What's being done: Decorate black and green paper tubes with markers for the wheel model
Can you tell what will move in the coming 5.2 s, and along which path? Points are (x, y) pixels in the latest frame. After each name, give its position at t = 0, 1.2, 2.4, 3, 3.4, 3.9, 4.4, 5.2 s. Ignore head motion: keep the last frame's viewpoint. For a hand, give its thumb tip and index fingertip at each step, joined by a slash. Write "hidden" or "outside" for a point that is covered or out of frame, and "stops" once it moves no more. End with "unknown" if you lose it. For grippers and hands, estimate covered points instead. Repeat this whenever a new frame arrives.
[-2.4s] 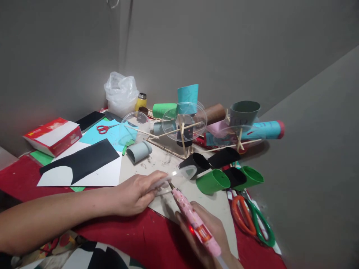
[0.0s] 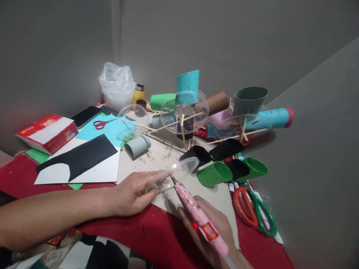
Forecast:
pink hot glue gun: (197, 214) (191, 218) (195, 211) (199, 211) (186, 218) (195, 215) hidden outside
large clear plastic lid: (171, 175) (164, 182) (171, 176) (170, 176) (163, 180) (161, 173) (163, 171) (160, 168)
left hand: (158, 191)/(176, 171) (161, 190)/(170, 171) (157, 193)/(180, 174) (163, 204)/(176, 170) (158, 191)/(169, 177) (155, 179)/(163, 165) (160, 171)/(162, 168) (153, 170)/(155, 163)
right hand: (182, 209)/(181, 210) (185, 207)/(182, 216) (181, 207)/(183, 211) (181, 206)/(181, 214) (183, 209)/(182, 219) (179, 212)/(182, 220) (210, 210)/(203, 188) (223, 210)/(222, 212)

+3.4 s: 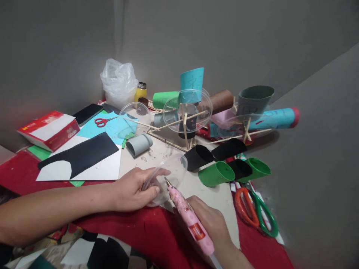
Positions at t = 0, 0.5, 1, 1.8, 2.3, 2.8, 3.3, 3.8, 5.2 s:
pink hot glue gun: (190, 218) (198, 215) (247, 235) (236, 232) outside stops
large clear plastic lid: (165, 179) (163, 172) (165, 170) (162, 166) (167, 158) (114, 110) (123, 115) (134, 117) (123, 118)
small clear plastic lid: (135, 117) (135, 117) (135, 117) (135, 117) (135, 117) (135, 117) (134, 114) (90, 103) (96, 113)
wooden stick: (147, 125) (147, 125) (147, 125) (147, 125) (147, 125) (143, 126) (143, 131) (150, 127) (136, 133)
left hand: (159, 190)/(171, 176) (157, 177)/(165, 164) (162, 170)/(163, 167) (155, 168)/(156, 161) (134, 159)/(140, 154) (99, 100)/(104, 101) (112, 110)/(117, 110) (85, 101)/(91, 102) (119, 124)/(120, 125)
right hand: (185, 208)/(183, 218) (180, 211)/(183, 219) (212, 209)/(205, 187) (224, 210)/(223, 212) (188, 189)/(190, 184) (135, 126)/(137, 124) (134, 131)/(135, 129) (142, 127)/(143, 127) (123, 153)/(117, 147)

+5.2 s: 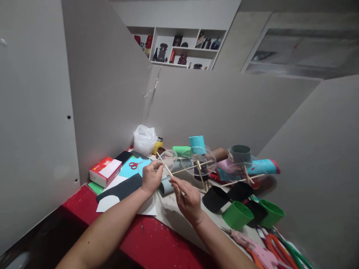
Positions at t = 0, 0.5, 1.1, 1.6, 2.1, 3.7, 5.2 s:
large clear plastic lid: (166, 162) (166, 162) (176, 167) (164, 161) (170, 162) (216, 227) (213, 201)
wooden stick: (170, 173) (180, 170) (179, 175) (172, 178) (186, 179) (206, 208) (208, 184)
left hand: (163, 166)/(164, 167) (164, 163)/(163, 165) (172, 171)/(173, 172) (161, 164)/(165, 163) (166, 165)/(169, 164) (210, 226)/(215, 227) (207, 208)/(208, 203)
right hand: (173, 186)/(168, 182) (193, 174)/(184, 172) (181, 177)/(176, 174) (175, 191)/(167, 186) (194, 188)/(187, 179) (201, 180)/(200, 194) (248, 187)/(241, 201)

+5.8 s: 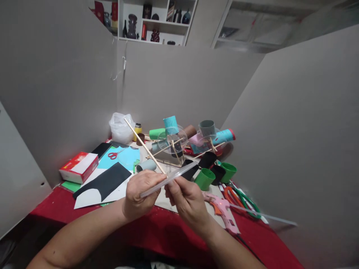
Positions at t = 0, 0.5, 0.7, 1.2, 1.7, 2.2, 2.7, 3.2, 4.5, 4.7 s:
large clear plastic lid: (168, 179) (165, 173) (161, 168) (162, 169) (158, 165) (160, 164) (146, 147) (162, 156) (168, 183) (175, 184)
wooden stick: (148, 150) (156, 148) (154, 153) (151, 153) (152, 147) (154, 151) (156, 171) (164, 176) (234, 180) (229, 195)
left hand: (162, 184)/(172, 180) (162, 179)/(169, 178) (158, 174)/(164, 171) (160, 175)/(166, 174) (157, 168)/(161, 168) (157, 166)/(158, 166) (144, 150)/(144, 151) (154, 161)/(155, 162) (163, 173)/(159, 169) (166, 175)/(160, 164)
right hand: (167, 178)/(167, 195) (162, 183)/(169, 195) (166, 181)/(171, 201) (164, 176)/(165, 192) (156, 171)/(163, 192) (156, 169)/(163, 191) (165, 190)/(176, 214) (166, 189)/(157, 189) (213, 179)/(202, 171) (216, 188)/(205, 176)

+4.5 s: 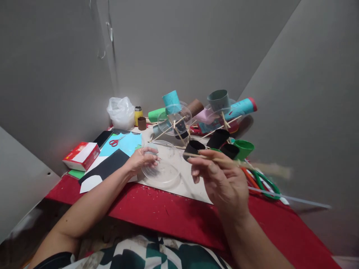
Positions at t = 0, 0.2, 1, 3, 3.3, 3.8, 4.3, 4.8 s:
large clear plastic lid: (160, 168) (167, 176) stops
small clear plastic lid: (112, 134) (112, 134) (111, 139) (155, 148) (155, 148) (156, 151) (164, 160) (147, 145)
wooden stick: (236, 163) (230, 180) (207, 182) hidden (211, 178) (211, 177) (206, 181) (182, 160)
left hand: (160, 158)/(157, 153) (164, 159)/(159, 148) (122, 143)/(118, 141) (146, 147)/(145, 147) (151, 154)/(152, 151) (154, 159)/(157, 155) (162, 169)/(167, 159) (146, 155)/(149, 146)
right hand: (208, 163)/(198, 153) (213, 172)/(202, 159) (189, 178)/(181, 172) unknown

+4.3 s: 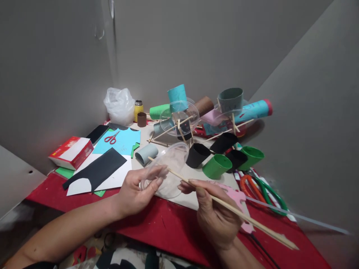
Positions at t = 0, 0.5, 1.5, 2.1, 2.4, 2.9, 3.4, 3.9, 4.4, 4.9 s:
small clear plastic lid: (166, 168) (146, 147) (148, 159) (149, 154) (156, 165) (151, 168) (140, 154) (147, 158) (115, 133) (108, 134)
wooden stick: (216, 200) (187, 170) (187, 186) (181, 177) (173, 169) (159, 179) (152, 194) (167, 194) (185, 192) (219, 190)
left hand: (162, 179)/(169, 167) (144, 160)/(149, 148) (147, 167)/(155, 159) (147, 166)/(153, 153) (153, 172)/(162, 161) (151, 171)/(158, 168) (140, 162)/(147, 158) (147, 165)/(153, 160) (127, 140)/(132, 133) (159, 189)/(169, 176)
right hand: (192, 187)/(188, 181) (191, 183)/(199, 169) (189, 189)/(180, 178) (186, 182)/(183, 176) (182, 171)/(175, 174) (161, 190)/(159, 179) (153, 206)/(148, 199) (168, 189)/(153, 184) (192, 210)/(180, 200) (224, 221)/(204, 206)

